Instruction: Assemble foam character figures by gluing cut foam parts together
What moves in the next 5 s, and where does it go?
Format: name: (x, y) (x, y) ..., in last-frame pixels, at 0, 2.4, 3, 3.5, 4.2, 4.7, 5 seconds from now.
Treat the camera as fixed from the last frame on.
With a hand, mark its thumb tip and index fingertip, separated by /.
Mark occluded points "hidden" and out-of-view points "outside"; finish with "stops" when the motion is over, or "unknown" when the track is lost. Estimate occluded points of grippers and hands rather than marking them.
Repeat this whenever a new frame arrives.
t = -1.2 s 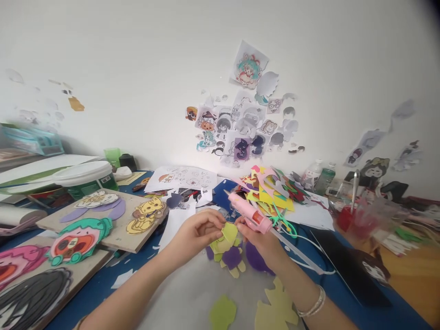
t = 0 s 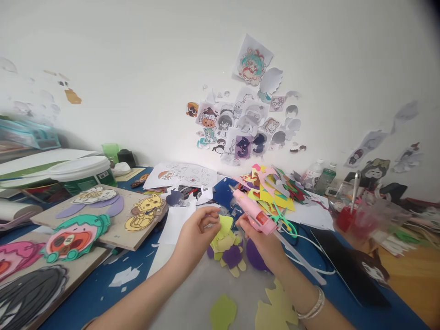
pink hot glue gun: (255, 212) (280, 194) (281, 194) (280, 195) stops
right hand: (241, 220)/(242, 222) (265, 203)/(269, 201) (264, 204)/(269, 202) (264, 204)/(268, 203) stops

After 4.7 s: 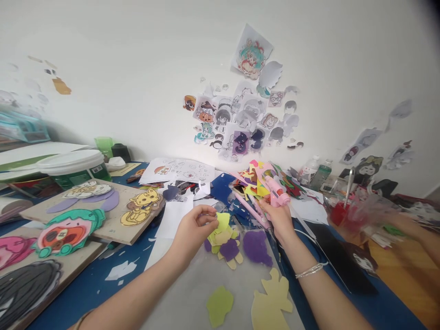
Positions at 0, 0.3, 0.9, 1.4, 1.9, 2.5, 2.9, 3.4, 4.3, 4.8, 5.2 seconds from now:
pink hot glue gun: (276, 191) (274, 190) (251, 203) (255, 199) (247, 205) (249, 204) (239, 212) (240, 211) (252, 201) (247, 205) (251, 203)
small lime-green foam dress piece: (223, 221) (223, 220) (229, 220) (232, 215) (228, 222) (229, 221) (224, 230) (224, 229) (230, 216) (225, 223) (223, 225)
left hand: (223, 219)/(216, 215) (222, 218)/(216, 215) (230, 222)/(224, 214) (232, 228)/(227, 222) (223, 217)/(221, 225) (203, 201)/(194, 222) (223, 224)/(222, 231) (217, 211)/(210, 227) (229, 226)/(224, 235) (223, 212)/(227, 224) (223, 216)/(232, 224)
right hand: (259, 200)/(265, 198) (258, 198)/(262, 199) (237, 216)/(238, 215) (240, 211)/(243, 209) (235, 217)/(237, 216) (237, 216)/(238, 216) (231, 226)/(231, 224) (233, 223)/(233, 222) (239, 213)/(242, 212) (233, 218)/(236, 216) (237, 215)/(239, 215)

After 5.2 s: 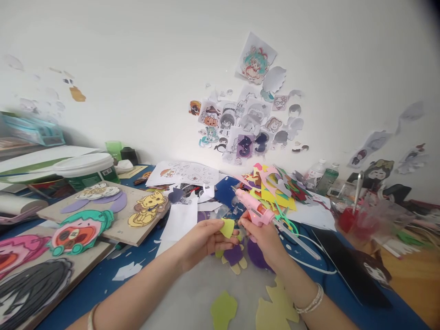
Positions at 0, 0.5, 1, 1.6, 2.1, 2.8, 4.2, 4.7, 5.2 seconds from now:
pink hot glue gun: (255, 207) (259, 209) (250, 219) (245, 224) (244, 226) (247, 222) (247, 224) (256, 213) (263, 210)
small lime-green foam dress piece: (228, 228) (215, 209) (216, 210) (213, 209) (211, 206) (212, 207) (214, 212) (217, 211) (222, 217)
left hand: (227, 220)/(236, 228) (217, 215)/(221, 207) (221, 214)/(224, 215) (217, 213)/(222, 213) (215, 210)/(217, 207) (214, 209)/(211, 201) (211, 213)/(215, 212) (215, 214)/(215, 209) (221, 218)/(221, 215)
right hand: (241, 219)/(243, 218) (250, 213)/(246, 225) (243, 223)/(245, 232) (238, 229)/(242, 234) (236, 231)/(241, 237) (239, 226)/(242, 228) (239, 229)/(247, 238) (252, 215)/(259, 218) (257, 209)/(254, 203)

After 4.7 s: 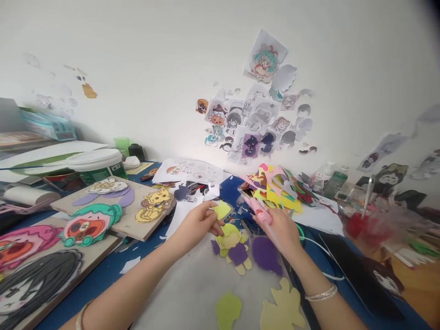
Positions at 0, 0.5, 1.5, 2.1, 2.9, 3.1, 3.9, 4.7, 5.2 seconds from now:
pink hot glue gun: (262, 214) (269, 211) (277, 214) stops
small lime-green foam dress piece: (222, 210) (228, 217) (250, 246) (255, 229) (252, 223) (245, 237) (236, 245) stops
green-haired foam character figure: (234, 247) (234, 247) (234, 247) (234, 247) (235, 234) (229, 233) (234, 233) stops
left hand: (221, 213)/(221, 208) (227, 217)/(226, 214) (244, 238)/(247, 216) (219, 228)/(222, 229) (233, 233)/(229, 211) (233, 218)/(229, 211) (238, 232)/(236, 208) stops
right hand: (257, 216)/(264, 219) (263, 210)/(260, 203) (248, 230)/(243, 234) (260, 217)/(258, 224) (261, 213)/(259, 219) (252, 226)/(255, 232) (243, 237)/(245, 242) (243, 235)/(245, 241) (242, 234)/(243, 239)

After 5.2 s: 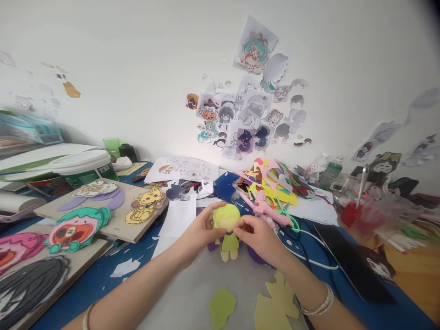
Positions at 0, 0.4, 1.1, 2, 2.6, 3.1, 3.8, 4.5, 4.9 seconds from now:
small lime-green foam dress piece: (230, 242) (228, 241) (227, 237) (223, 230) (224, 224) (226, 225) (224, 224) (222, 223) (211, 218)
green-haired foam character figure: (228, 230) (226, 230) (224, 226) (221, 219) (220, 213) (223, 213) (226, 212) (218, 211) (208, 206)
left hand: (231, 229)/(228, 205) (230, 226)/(226, 203) (227, 223)/(222, 200) (219, 212)/(216, 197) (221, 217)/(215, 194) (224, 219)/(217, 193) (222, 225)/(226, 201) (220, 213)/(211, 188) (210, 206)/(202, 183)
right hand: (236, 230)/(237, 235) (233, 228)/(235, 233) (237, 219)/(234, 224) (233, 227)/(224, 240) (229, 235)/(225, 245) (228, 236)/(227, 245) (226, 242)/(229, 250) (239, 222)/(236, 239) (250, 225)/(247, 230)

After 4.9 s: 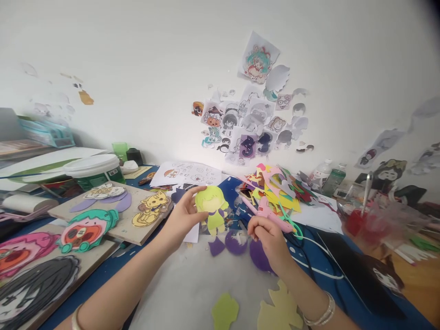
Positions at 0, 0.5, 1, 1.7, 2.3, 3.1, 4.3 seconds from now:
small lime-green foam dress piece: (216, 222) (189, 225) stops
green-haired foam character figure: (213, 210) (190, 215) stops
left hand: (215, 210)/(207, 188) (191, 212)/(191, 195) (183, 202)/(187, 186) (240, 247)/(235, 254) (244, 268)/(239, 269) (239, 244)/(233, 260) (238, 245)/(232, 237)
right hand: (254, 231)/(250, 235) (248, 224)/(245, 228) (249, 222)/(245, 225) (235, 246)/(232, 234) (241, 279)/(236, 234) (241, 265)/(241, 234) (245, 261)/(244, 230)

